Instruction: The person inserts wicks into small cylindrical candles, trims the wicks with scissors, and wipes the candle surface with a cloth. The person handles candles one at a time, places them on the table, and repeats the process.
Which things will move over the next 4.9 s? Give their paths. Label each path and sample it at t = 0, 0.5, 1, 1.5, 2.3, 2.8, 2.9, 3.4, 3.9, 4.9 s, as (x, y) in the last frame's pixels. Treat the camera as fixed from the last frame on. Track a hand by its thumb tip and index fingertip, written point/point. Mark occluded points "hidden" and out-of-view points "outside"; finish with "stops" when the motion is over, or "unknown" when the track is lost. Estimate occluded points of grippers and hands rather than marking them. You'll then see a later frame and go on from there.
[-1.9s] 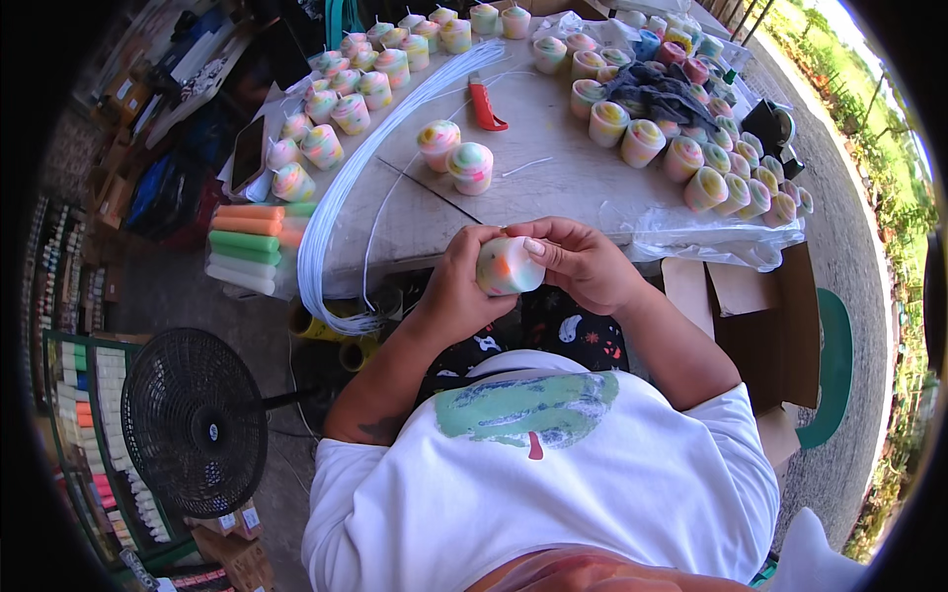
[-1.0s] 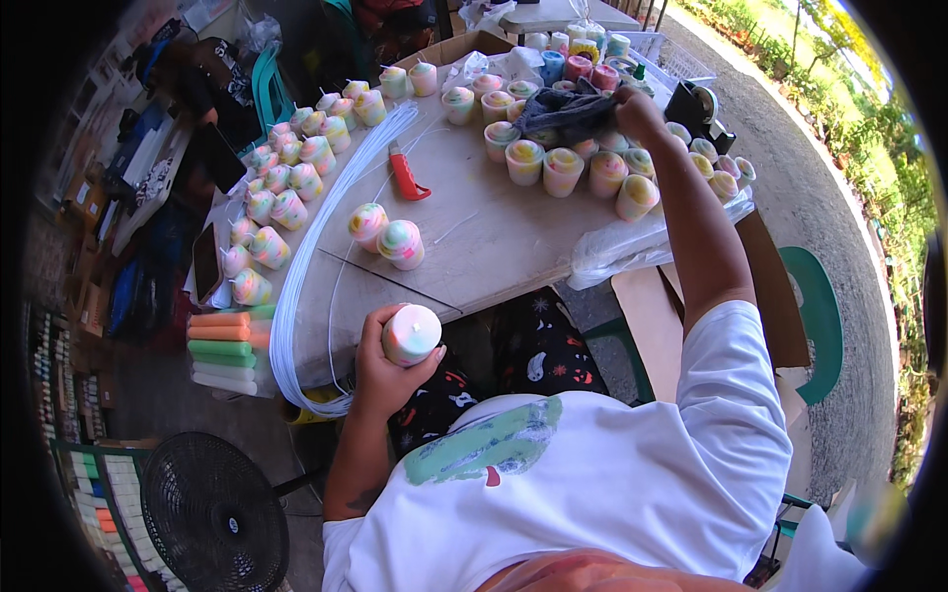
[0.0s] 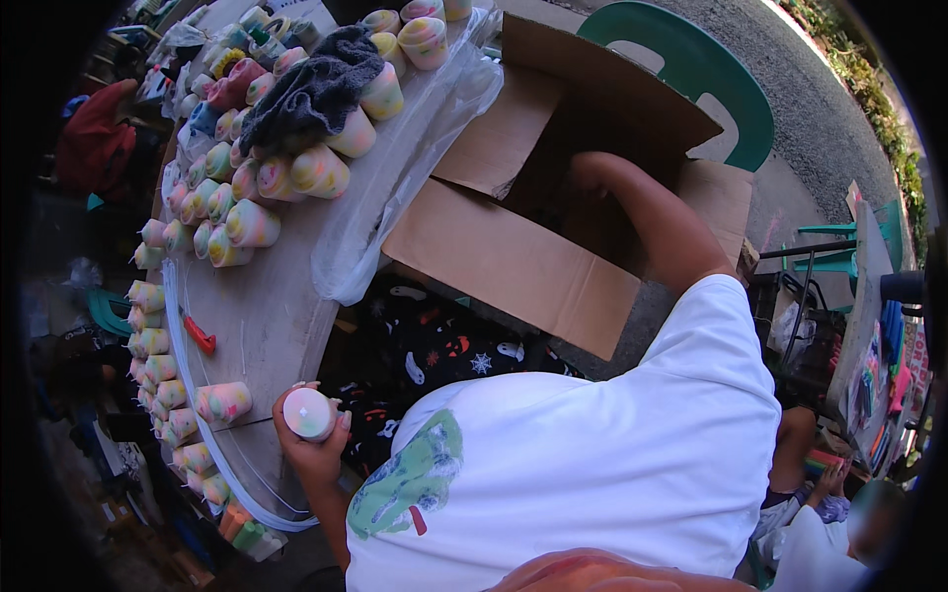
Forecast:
pastel swirl candle with orange streak: (310, 413) (306, 390) (289, 423) (288, 432) (292, 434) (290, 428) (295, 431) (305, 411) (302, 415) (273, 378)
dark-handled scissors: hidden hidden (602, 161) (278, 418) (268, 436) (269, 415) (268, 434) (333, 384) (352, 408) (289, 329)
left hand: (346, 416)/(298, 386) (354, 391)/(291, 379) (320, 416)/(274, 408) (316, 417)/(268, 417) (315, 421)/(269, 418) (319, 419)/(274, 411) (321, 422)/(276, 414) (331, 417)/(294, 397) (327, 415)/(303, 416) (281, 388)/(256, 362)
right hand: (569, 190)/(576, 195) (561, 229)/(566, 230) (590, 149)/(581, 158) (306, 442)/(249, 424) (289, 466)/(225, 443) (305, 448)/(250, 432) (290, 464)/(228, 438) (349, 411)/(336, 393) (354, 422)/(357, 409) (266, 338)/(289, 344)

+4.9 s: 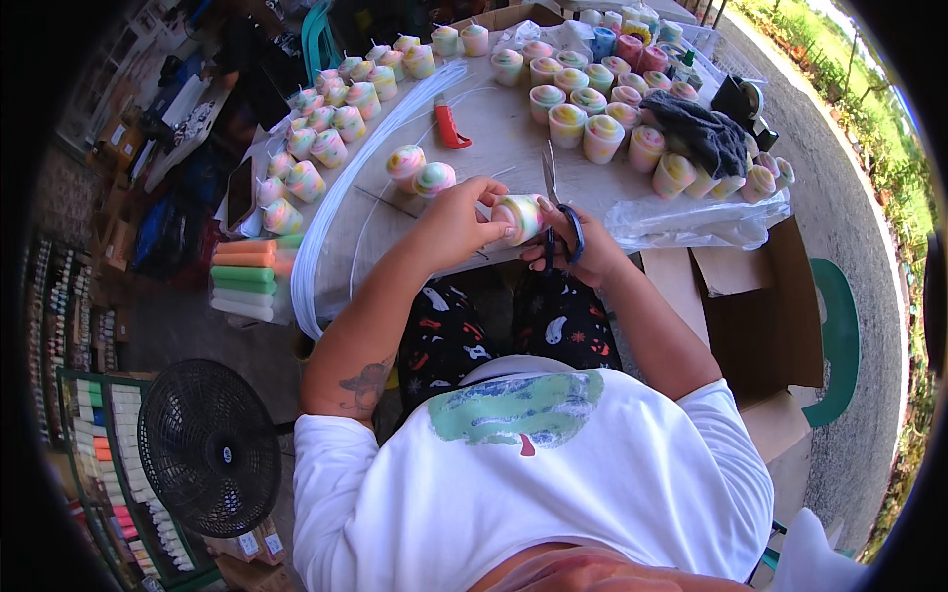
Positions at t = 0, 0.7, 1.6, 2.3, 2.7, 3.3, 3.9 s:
pastel swirl candle with orange streak: (517, 219) (557, 174) (557, 174) (557, 170) (495, 142) (309, 193) (304, 199)
dark-handled scissors: (557, 212) (587, 246) (579, 195) (652, 194) (657, 203) (564, 181) (565, 182)
long white wick: hidden (545, 144) (552, 142) hidden hidden hidden (499, 194)
left hand: (508, 231)/(501, 195) (544, 154)/(530, 153) (553, 144)/(539, 144) (573, 188)/(540, 142) (525, 171)/(486, 123) (330, 207)/(295, 183) (490, 205)/(515, 239)
right hand: (544, 195)/(527, 217) (619, 251)/(559, 268) (613, 180)/(553, 207) (617, 206)/(634, 188) (627, 220)/(638, 197) (591, 203)/(579, 166) (514, 199)/(484, 187)

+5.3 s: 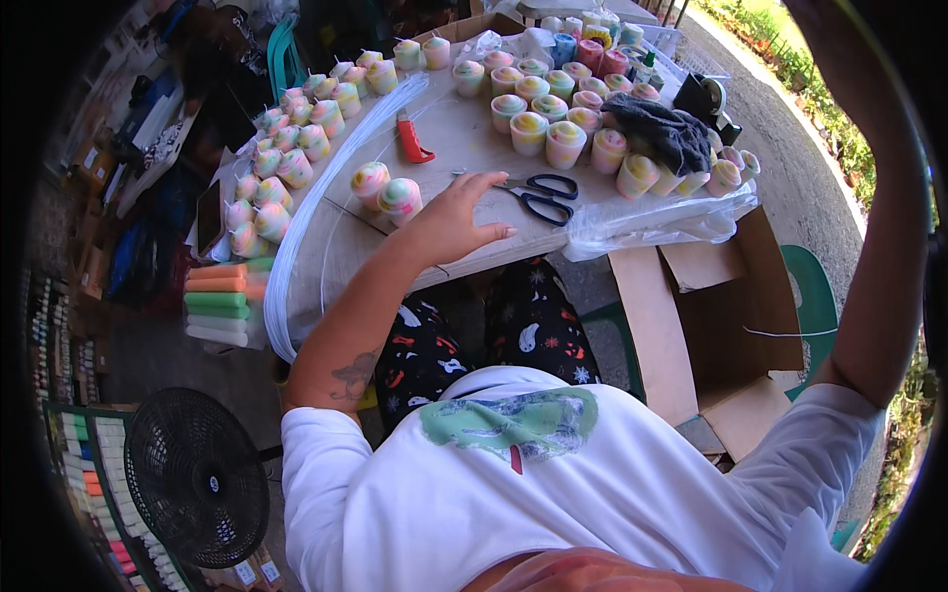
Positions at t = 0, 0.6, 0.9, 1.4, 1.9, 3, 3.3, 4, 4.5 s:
long white wick: hidden (567, 220) (539, 242) (517, 244) (507, 238) (484, 238) (482, 236) (455, 279) (474, 255)
pastel candle with yellow top: (529, 133) (520, 125) (463, 209) (409, 257) (335, 136) (399, 160) stops
pastel candle with pink and yellow top: (370, 184) (370, 184) (370, 184) (370, 184) (370, 184) (372, 189) (359, 179) (405, 259) (353, 246)
left hand: (503, 231)/(497, 179) (527, 146)/(508, 100) (436, 203)/(455, 185) (432, 271)/(399, 226) (360, 147)/(329, 122) (381, 205)/(370, 168) (373, 187)/(350, 160) (362, 254)/(408, 235) (379, 249)/(353, 216)

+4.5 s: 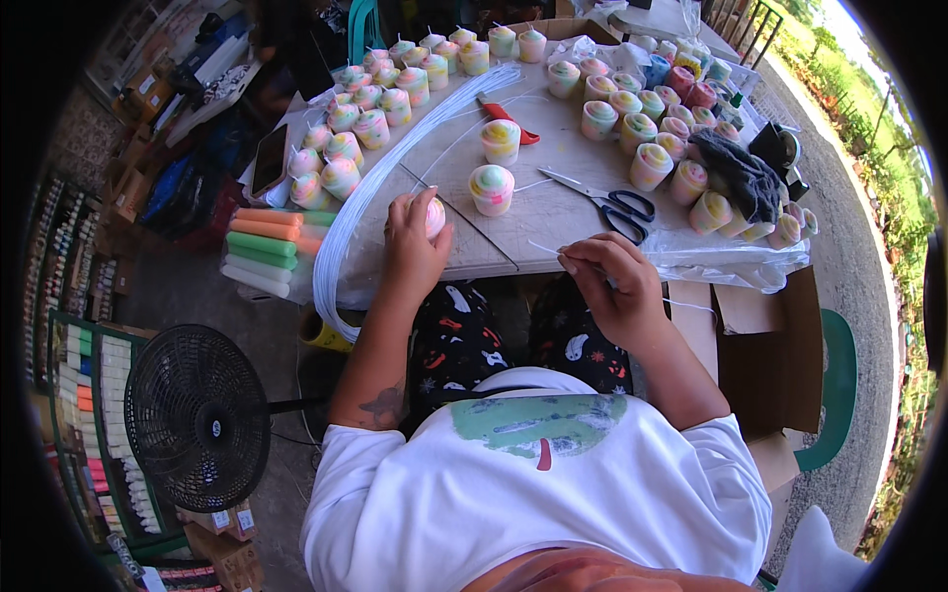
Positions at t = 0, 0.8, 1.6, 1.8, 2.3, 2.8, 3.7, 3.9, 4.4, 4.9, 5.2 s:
long white wick: (563, 255) (529, 294) (539, 287) (539, 282) (539, 285) (551, 258) (542, 268) (543, 260) (546, 259) stops
pastel candle with pink and yellow top: (430, 218) (423, 218) (423, 218) (423, 218) (423, 218) (442, 213) (477, 232) (477, 225) (492, 227) (503, 229) (513, 233)
left hand: (453, 226)/(435, 187) (497, 298)/(482, 288) (477, 273)/(485, 269) (485, 271)/(498, 270) (498, 286)/(483, 254) (406, 200)/(444, 192) (432, 214)/(482, 207) (436, 211)/(475, 202) (460, 214)/(482, 199) (483, 219)/(499, 203) (494, 222)/(508, 206)
right hand: (572, 265)/(569, 254) (558, 296)/(560, 289) (565, 293)/(565, 284) (567, 291)/(570, 280) (572, 291)/(574, 282) (575, 277)/(581, 267) (566, 287)/(570, 276) (565, 279)/(566, 268) (564, 281)/(563, 268) (565, 287)/(567, 271) (562, 278)/(565, 263)

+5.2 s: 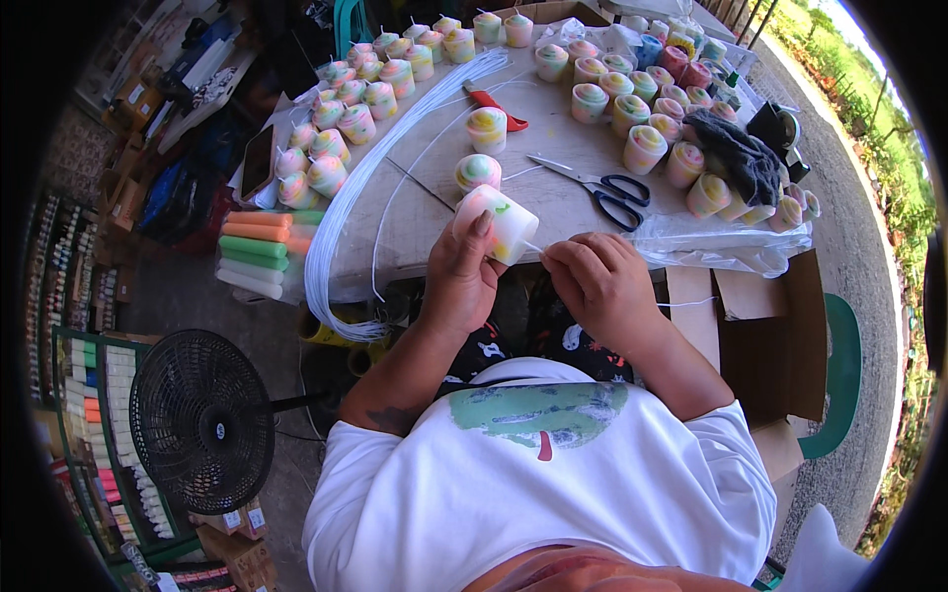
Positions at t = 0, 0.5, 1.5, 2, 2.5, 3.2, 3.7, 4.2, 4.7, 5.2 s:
long white wick: (539, 250) (542, 253) (634, 226) (650, 230) (672, 228) (715, 207) (588, 230) (567, 241) (590, 227) (582, 222)
pastel candle with pink and yellow top: (498, 225) (505, 229) (526, 166) (531, 150) stops
pastel candle with green flecks: (665, 130) (665, 130) (665, 130) (665, 130) (665, 130) (667, 81) (529, 191) (517, 200) (525, 197) (543, 204)
left hand: (476, 215)/(493, 196) (494, 223)/(505, 205) (535, 192)/(516, 140) (558, 148)/(529, 109) (589, 125)/(578, 86) (667, 104)/(657, 67) (475, 153)/(533, 163) (459, 170)/(509, 169) (493, 184)/(516, 169) (519, 198)/(521, 174)
right hand: (551, 269)/(552, 253) (551, 273)/(550, 255) (643, 251)/(642, 236) (667, 245)/(668, 235) (687, 242)/(690, 230) (714, 229)/(724, 218) (609, 255)/(618, 239) (587, 266)/(595, 252) (586, 250)/(597, 233) (588, 237)/(594, 224)

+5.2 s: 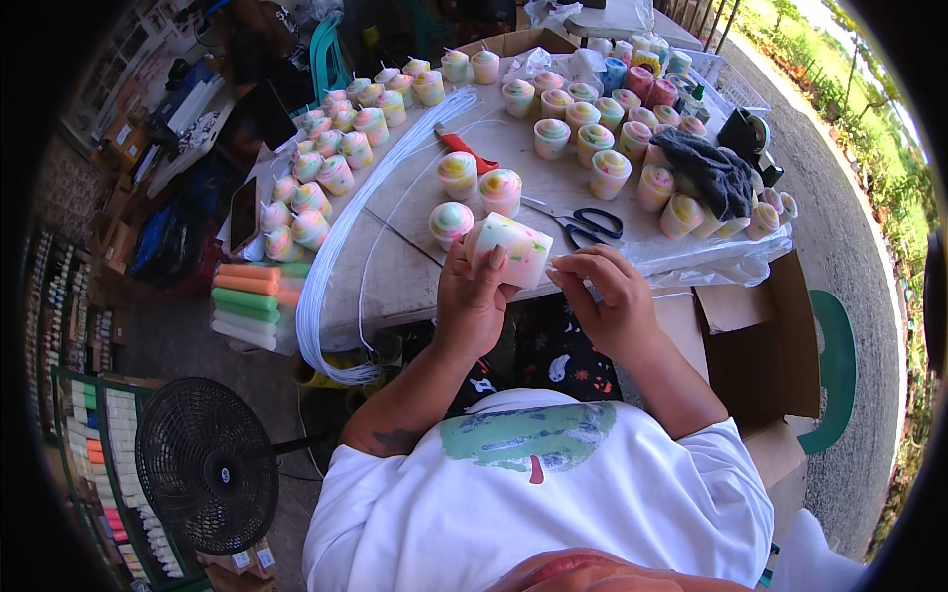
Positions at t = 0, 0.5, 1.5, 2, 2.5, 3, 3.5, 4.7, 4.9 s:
long white wick: (552, 265) (560, 271) (420, 237) (406, 281) (406, 285) (440, 281) (420, 277) (419, 255) (422, 248)
pastel candle with green flecks: (512, 252) (515, 251) (654, 235) (570, 244) (561, 250) (542, 255) (508, 268) (514, 259) (521, 262)
left hand: (489, 248)/(491, 222) (515, 266)/(491, 218) (177, 269)/(187, 256) (303, 207)/(249, 176) (502, 268)/(506, 244) (488, 289)/(502, 282) (462, 241)/(508, 244) (484, 234)/(509, 243) (502, 238)/(509, 242)
right hand: (560, 277)/(563, 266) (555, 287)/(559, 254) (661, 257)/(657, 214) (576, 269)/(571, 223) (568, 281)/(572, 226) (542, 293)/(560, 221) (564, 277)/(548, 256) (565, 263)/(558, 262) (566, 255)/(559, 261)

